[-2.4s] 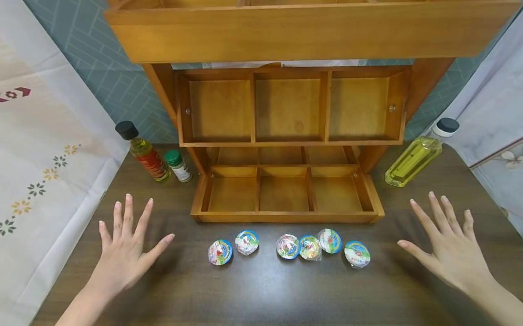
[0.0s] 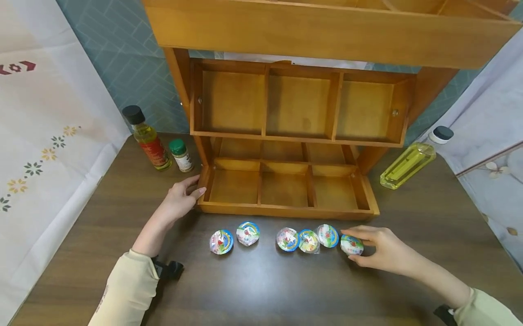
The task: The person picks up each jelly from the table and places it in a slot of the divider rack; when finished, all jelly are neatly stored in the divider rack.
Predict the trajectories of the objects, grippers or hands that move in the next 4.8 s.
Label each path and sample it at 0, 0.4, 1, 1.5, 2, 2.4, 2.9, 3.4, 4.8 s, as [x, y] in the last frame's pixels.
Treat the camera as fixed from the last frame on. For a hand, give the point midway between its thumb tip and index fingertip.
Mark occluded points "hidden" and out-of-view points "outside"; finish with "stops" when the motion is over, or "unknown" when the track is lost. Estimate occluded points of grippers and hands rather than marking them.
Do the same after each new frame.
jelly cup with green, white and blue lid: [351, 245] [354, 245] [317, 221] [275, 193] [235, 169] [228, 171] [221, 175] [215, 178] [223, 176]
right hand: [344, 247] [345, 245] [309, 222] [266, 194] [226, 171] [221, 176] [216, 178] [212, 178] [229, 212]

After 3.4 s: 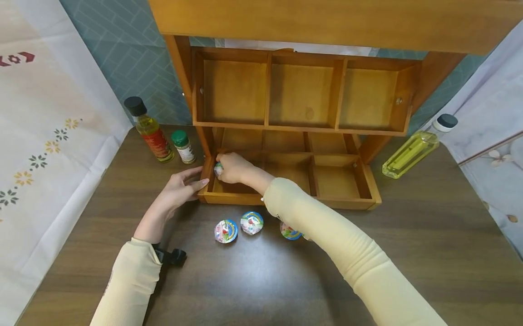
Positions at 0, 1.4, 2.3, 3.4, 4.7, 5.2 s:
jelly cup with pink and blue lid: [226, 232] [226, 232] [226, 232] [225, 234] [243, 169] [242, 169]
right hand: [214, 169] [233, 202] [216, 236] [218, 237] [232, 173] [233, 173]

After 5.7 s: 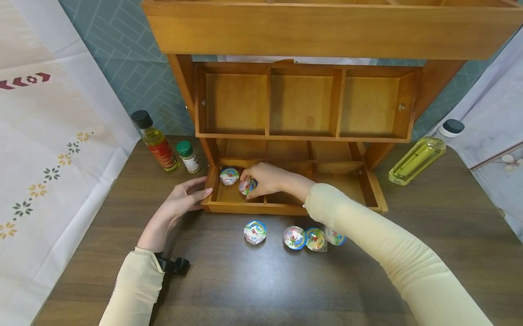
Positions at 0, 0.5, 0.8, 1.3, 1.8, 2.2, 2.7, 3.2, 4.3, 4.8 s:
right hand: [241, 191] [238, 190] [241, 194] [248, 213] [253, 227] [250, 229] [246, 234] stops

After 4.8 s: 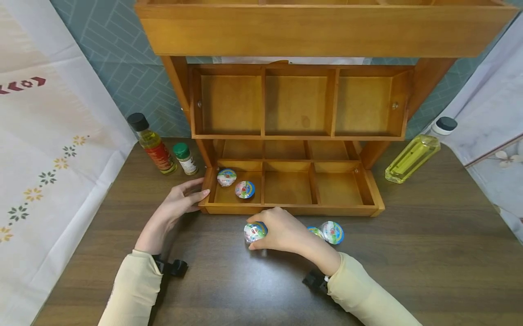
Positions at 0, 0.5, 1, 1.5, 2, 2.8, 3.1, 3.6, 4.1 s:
jelly cup with white and blue lid: [256, 232] [270, 217] [287, 196] [291, 182] [286, 173] [274, 175] stops
right hand: [246, 237] [259, 220] [279, 198] [282, 183] [277, 174] [267, 176] [268, 179] [281, 181] [291, 206]

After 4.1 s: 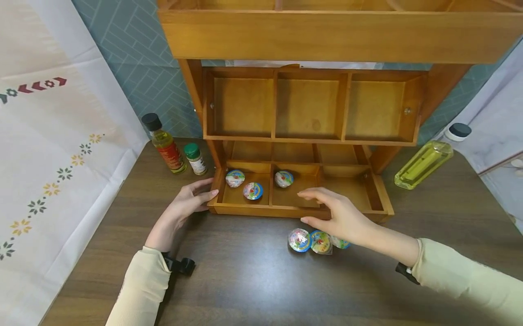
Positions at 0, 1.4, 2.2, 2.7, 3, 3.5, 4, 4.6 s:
jelly cup with pink and blue lid: [299, 240] [299, 240] [299, 241] [301, 238] [304, 233] [310, 204] [308, 189] [303, 190]
right hand: [300, 208] [290, 241] [290, 242] [290, 239] [294, 235] [302, 208] [300, 190] [295, 191]

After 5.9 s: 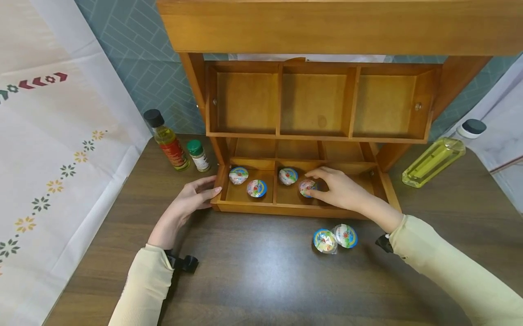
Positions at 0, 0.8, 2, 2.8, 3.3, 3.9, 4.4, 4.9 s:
jelly cup with green, white and blue lid: [346, 235] [346, 235] [346, 237] [346, 237] [350, 234] [360, 210] [353, 188] [347, 180]
right hand: [304, 186] [330, 207] [341, 237] [338, 237] [345, 236] [355, 212] [347, 189] [342, 181]

